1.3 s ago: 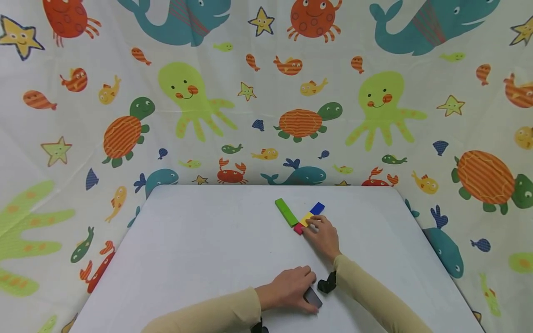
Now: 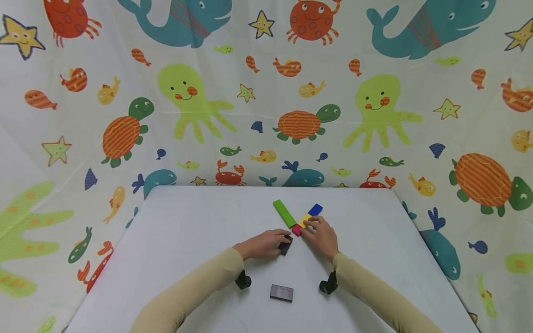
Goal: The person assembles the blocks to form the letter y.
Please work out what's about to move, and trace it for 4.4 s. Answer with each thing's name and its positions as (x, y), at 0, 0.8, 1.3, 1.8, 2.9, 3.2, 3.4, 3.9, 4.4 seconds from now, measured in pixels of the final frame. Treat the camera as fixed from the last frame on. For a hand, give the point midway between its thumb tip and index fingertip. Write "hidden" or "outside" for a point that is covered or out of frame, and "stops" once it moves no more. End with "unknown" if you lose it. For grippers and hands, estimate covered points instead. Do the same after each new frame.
dark gray rectangular block: (285, 245) (288, 241) (289, 240) (290, 240) (291, 236) (292, 237) (292, 238) (289, 243) (288, 244)
left hand: (281, 251) (283, 246) (284, 245) (285, 245) (287, 242) (288, 243) (288, 243) (282, 268) (280, 262)

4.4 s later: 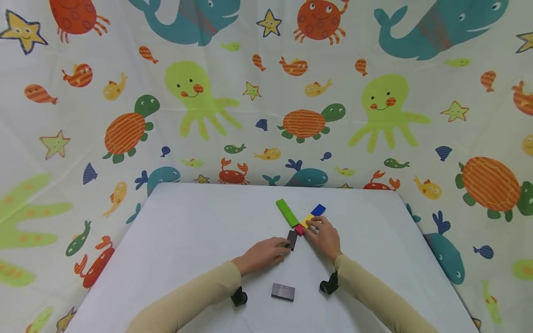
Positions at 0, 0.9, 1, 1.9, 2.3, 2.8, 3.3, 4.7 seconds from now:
dark gray rectangular block: (283, 291) (283, 291) (283, 291) (283, 291) (283, 291) (283, 291) (283, 291) (280, 259)
left hand: (284, 257) (289, 247) (290, 247) (290, 246) (290, 246) (290, 246) (283, 275) (279, 262)

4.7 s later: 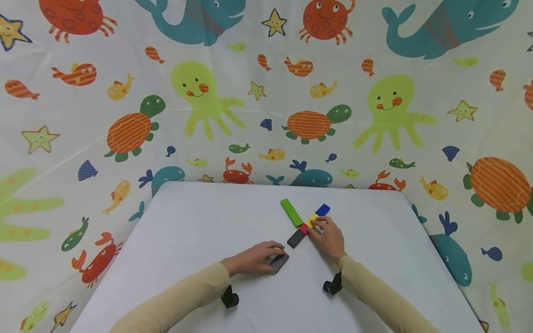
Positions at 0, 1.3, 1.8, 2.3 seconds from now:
dark gray rectangular block: (279, 262) (285, 253) stops

